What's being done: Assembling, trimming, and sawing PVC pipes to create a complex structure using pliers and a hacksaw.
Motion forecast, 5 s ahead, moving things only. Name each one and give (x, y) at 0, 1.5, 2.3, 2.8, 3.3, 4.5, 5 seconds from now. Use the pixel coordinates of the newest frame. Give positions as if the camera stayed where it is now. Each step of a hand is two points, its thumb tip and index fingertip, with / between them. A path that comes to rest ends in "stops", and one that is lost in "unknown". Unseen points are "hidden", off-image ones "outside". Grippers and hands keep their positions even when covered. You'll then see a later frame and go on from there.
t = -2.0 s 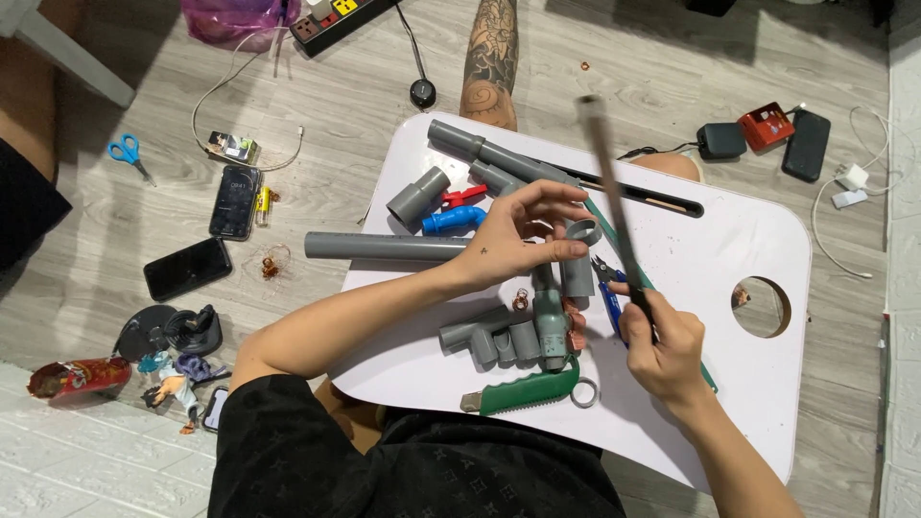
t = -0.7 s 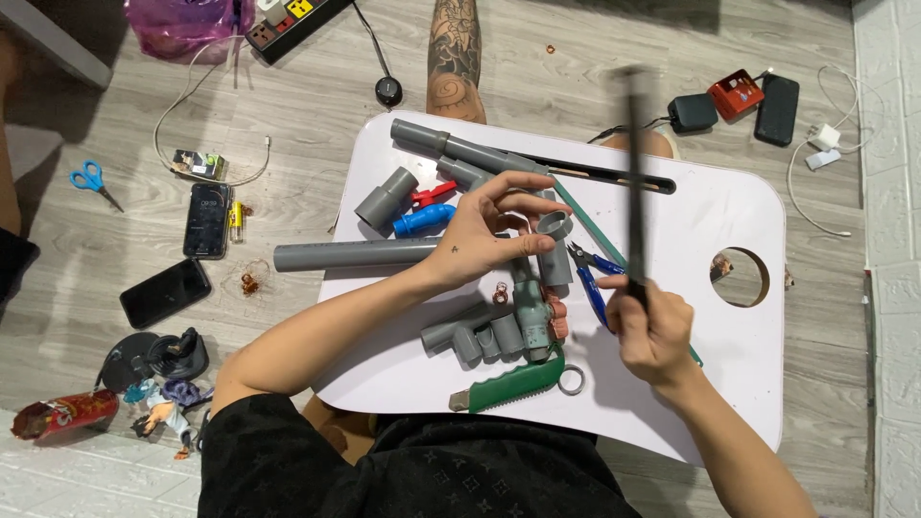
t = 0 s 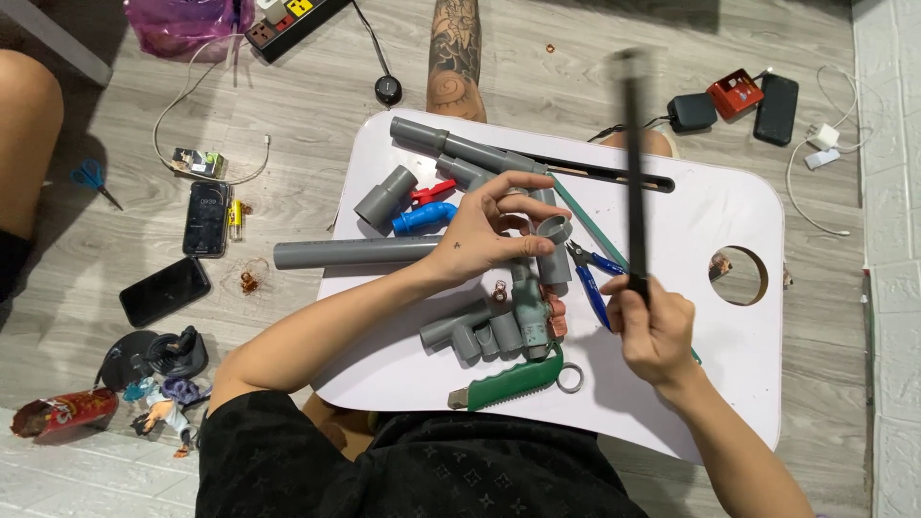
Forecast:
long dark saw blade with black handle: (636, 184) (579, 194) (575, 200) (589, 202) (587, 201) (581, 198) (587, 191)
left hand: (559, 253)/(556, 184) (544, 247)/(557, 207) (548, 252)/(548, 221) (547, 245)/(547, 239) (550, 250)/(549, 244) (551, 255)/(548, 247) (555, 260)/(558, 219)
right hand: (625, 285)/(601, 294) (596, 283)/(579, 284) (594, 283)/(579, 280) (606, 289)/(586, 283) (604, 288)/(585, 281) (602, 285)/(584, 280) (608, 276)/(584, 285)

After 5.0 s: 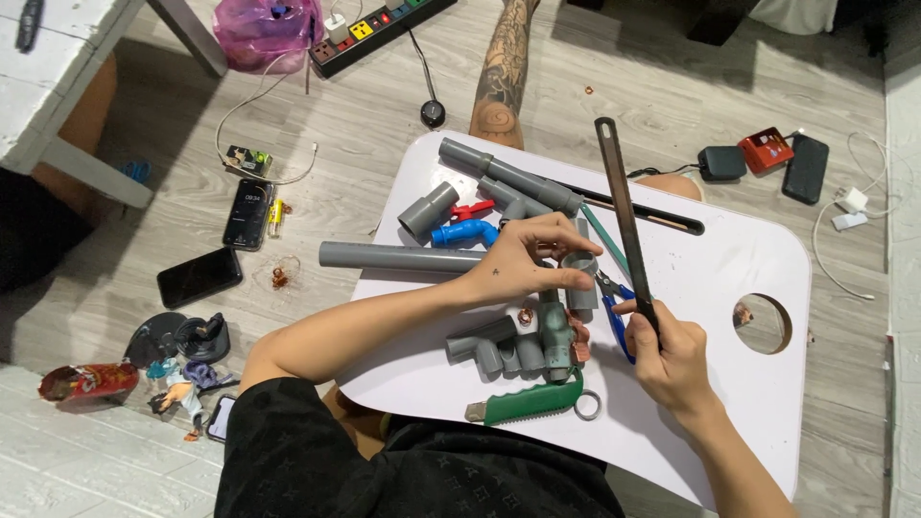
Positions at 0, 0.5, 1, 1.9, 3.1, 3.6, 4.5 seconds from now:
long dark saw blade with black handle: (626, 226) (594, 244) (645, 250) (649, 248) (598, 251) (593, 252) (623, 242)
right hand: (639, 308)/(614, 315) (635, 313)/(626, 328) (656, 325)/(628, 332) (648, 334)/(634, 321) (630, 328)/(629, 292) (628, 325)/(622, 293) (651, 323)/(645, 290)

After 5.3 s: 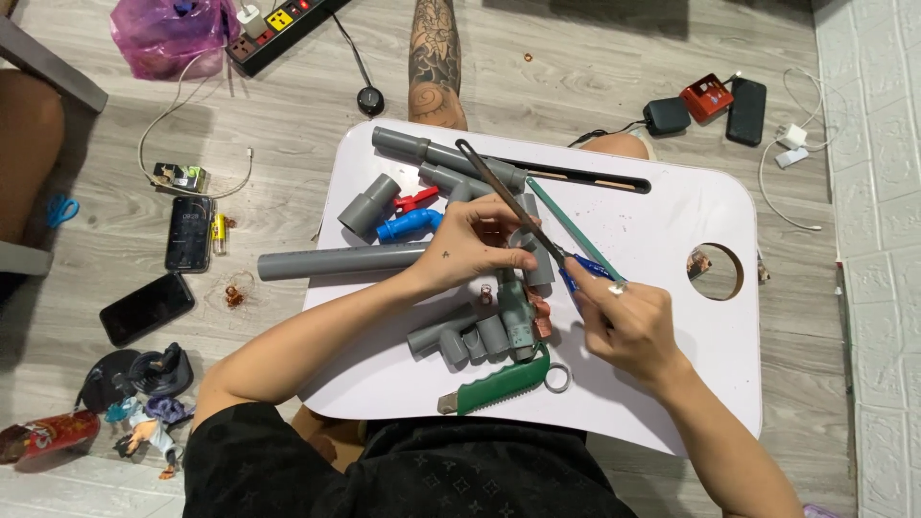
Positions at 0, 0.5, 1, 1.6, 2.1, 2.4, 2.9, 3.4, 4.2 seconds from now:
long dark saw blade with black handle: (530, 223) (598, 215) (597, 223) (528, 226) (541, 224) (522, 228) (618, 222) (522, 232) (562, 211)
left hand: (539, 267)/(535, 224) (535, 270)/(534, 221) (537, 262)/(533, 218) (538, 266)/(534, 222) (539, 272)/(534, 223) (541, 274)/(536, 225) (537, 275)/(535, 228) (541, 274)/(539, 228) (539, 247)/(537, 222)
right hand: (585, 285)/(565, 256) (615, 293)/(620, 259) (614, 294)/(623, 261) (581, 284)/(560, 258) (589, 292)/(580, 268) (573, 294)/(561, 265) (620, 295)/(638, 264) (579, 292)/(561, 267) (601, 288)/(597, 250)

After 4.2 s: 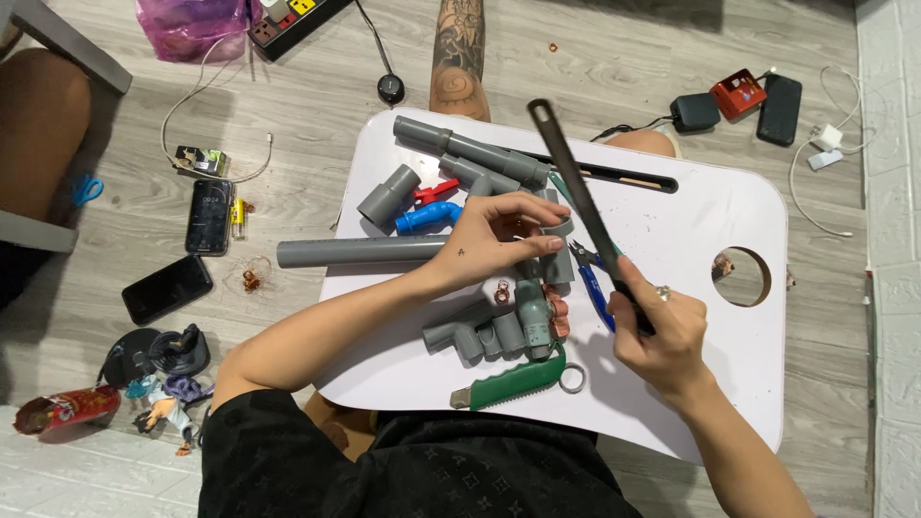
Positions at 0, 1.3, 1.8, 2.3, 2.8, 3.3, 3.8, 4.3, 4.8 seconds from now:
long dark saw blade with black handle: (587, 210) (569, 212) (570, 215) (565, 216) (564, 216) (565, 216) (565, 212) (594, 195) (640, 187)
short gray PVC ring: (555, 227) (558, 226) (558, 222) (556, 224) (555, 222) (555, 219) (546, 217) (556, 240) (566, 259)
left hand: (563, 246)/(561, 220) (561, 242)/(556, 226) (557, 236)/(552, 222) (557, 238)/(552, 222) (557, 236)/(552, 221) (555, 231)/(552, 215) (553, 231)/(547, 208) (562, 255)/(555, 224) (570, 276)/(571, 245)
right hand: (624, 290)/(623, 251) (608, 284)/(601, 250) (608, 283)/(599, 252) (607, 283)/(595, 251) (606, 284)/(595, 250) (605, 282)/(597, 249) (607, 284)/(598, 249) (623, 280)/(624, 236) (665, 257)/(667, 230)

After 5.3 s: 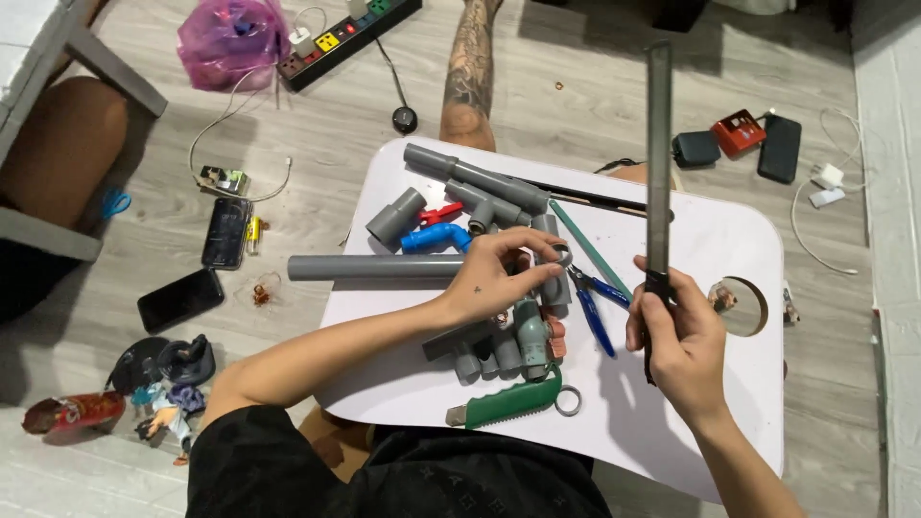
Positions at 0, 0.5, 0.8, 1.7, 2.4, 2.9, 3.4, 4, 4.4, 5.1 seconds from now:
long dark saw blade with black handle: (658, 213) (635, 216) (588, 270) (562, 269) (551, 266) (572, 265) (548, 272) (603, 284) (567, 281) (569, 279)
short gray PVC ring: (554, 256) (544, 264) (534, 270) (537, 261) (534, 266) (534, 258) (533, 268) (530, 264) (534, 265) (540, 271)
left hand: (557, 268)/(557, 259) (549, 278)/(545, 268) (545, 284)/(545, 248) (547, 281)/(548, 239) (552, 283)/(550, 243) (548, 284)/(540, 238) (549, 291)/(539, 247) (547, 294)/(541, 245) (547, 296)/(543, 243) (549, 299)/(544, 255)
right hand: (649, 297)/(634, 262) (645, 264)/(632, 257) (618, 284)/(610, 278) (613, 299)/(600, 285) (604, 298)/(590, 288) (623, 297)/(605, 280) (609, 302)/(588, 290) (630, 310)/(616, 299) (609, 305)/(592, 293) (608, 308)/(595, 299)

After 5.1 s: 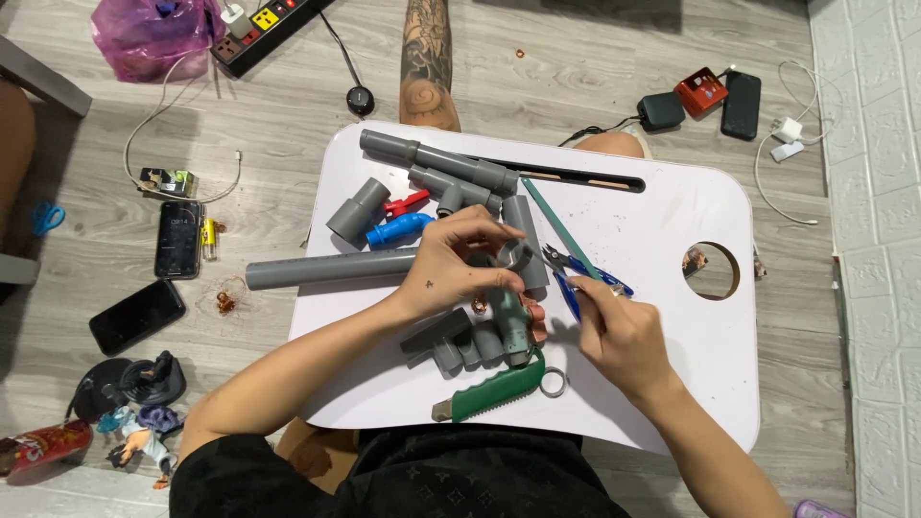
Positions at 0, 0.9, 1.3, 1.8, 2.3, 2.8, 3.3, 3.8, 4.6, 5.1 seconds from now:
long dark saw blade with black handle: (544, 262) (531, 263) (581, 272) (541, 270) (537, 260) (569, 246) (566, 237) (580, 229) (563, 241) (555, 239)
short gray PVC ring: (514, 256) (513, 258) (509, 253) (508, 254) (507, 258) (510, 256) (512, 257) (499, 240) (496, 247) (494, 232)
left hand: (525, 285)/(516, 240) (524, 287)/(519, 236) (522, 283)/(518, 231) (518, 280)/(516, 228) (521, 286)/(515, 240) (522, 288)/(519, 235) (523, 285)/(520, 232) (505, 262)/(497, 258) (508, 266)/(499, 258) (508, 256)/(513, 217)
right hand: (586, 288)/(572, 281) (581, 292)/(564, 289) (609, 292)/(590, 287) (576, 294)/(563, 299) (578, 291)/(571, 324) (591, 291)/(586, 326) (591, 286)/(583, 327) (597, 283)/(585, 306) (591, 285)/(579, 292) (589, 285)/(578, 286)

